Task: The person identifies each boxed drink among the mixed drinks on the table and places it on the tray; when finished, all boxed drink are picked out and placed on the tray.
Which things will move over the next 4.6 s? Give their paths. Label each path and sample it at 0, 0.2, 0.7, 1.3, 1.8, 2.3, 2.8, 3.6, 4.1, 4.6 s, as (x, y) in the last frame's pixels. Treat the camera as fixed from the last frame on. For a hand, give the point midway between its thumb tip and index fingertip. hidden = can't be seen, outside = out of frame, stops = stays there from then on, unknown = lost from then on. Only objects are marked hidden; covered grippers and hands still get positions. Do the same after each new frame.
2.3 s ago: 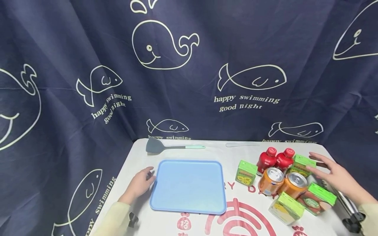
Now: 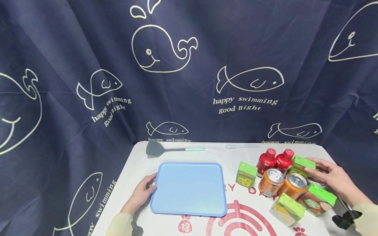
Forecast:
green drink carton with yellow flowers: (301, 167) (302, 167) (306, 168) (317, 164) (319, 163) (311, 162) (294, 160) (264, 155) (247, 153) (228, 152)
right hand: (309, 165) (308, 166) (313, 164) (330, 158) (333, 157) (324, 155) (307, 153) (274, 149) (256, 146) (236, 147)

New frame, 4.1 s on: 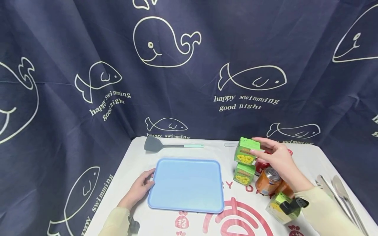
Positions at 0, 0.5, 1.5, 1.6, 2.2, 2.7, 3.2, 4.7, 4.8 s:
green drink carton with yellow flowers: (247, 151) (228, 151) (198, 158) (196, 159) (185, 160) (177, 161) stops
right hand: (256, 145) (236, 145) (203, 153) (201, 153) (189, 155) (182, 155) (179, 155) (199, 157) (201, 158)

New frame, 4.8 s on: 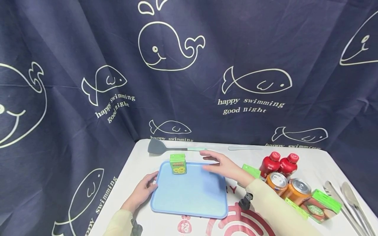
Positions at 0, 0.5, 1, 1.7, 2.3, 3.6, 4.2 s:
right hand: (205, 161) (220, 162) (239, 166) (263, 169) (277, 171) (307, 174) (319, 180)

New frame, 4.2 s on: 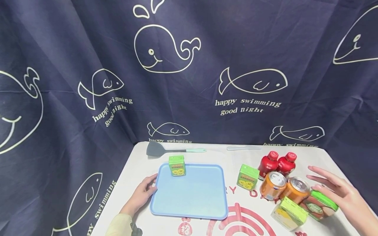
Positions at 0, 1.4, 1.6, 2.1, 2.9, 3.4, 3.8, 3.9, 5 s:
green and brown drink carton: (319, 205) (319, 205) (320, 205) (319, 204) (319, 203) (321, 204) (326, 203) (327, 202) (333, 187)
right hand: (317, 178) (337, 200) (333, 201) (333, 204) (329, 201) (332, 199) (340, 199) (343, 198) (353, 182)

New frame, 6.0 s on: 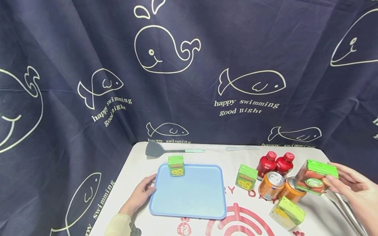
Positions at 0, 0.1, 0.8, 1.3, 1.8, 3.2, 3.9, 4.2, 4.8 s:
green and brown drink carton: (316, 177) (313, 176) (287, 169) (274, 167) (263, 164) (234, 164) (221, 168) (216, 170) (204, 176)
right hand: (335, 171) (331, 171) (302, 163) (289, 159) (276, 157) (245, 156) (231, 161) (225, 163) (212, 169)

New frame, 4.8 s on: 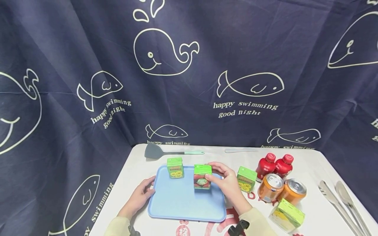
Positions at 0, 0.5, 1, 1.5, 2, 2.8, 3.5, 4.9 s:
green and brown drink carton: (203, 178) (191, 184) (180, 188) (177, 188) stops
right hand: (211, 171) (198, 178) (186, 182) (183, 183) (184, 183) (189, 180) (211, 176) (252, 177)

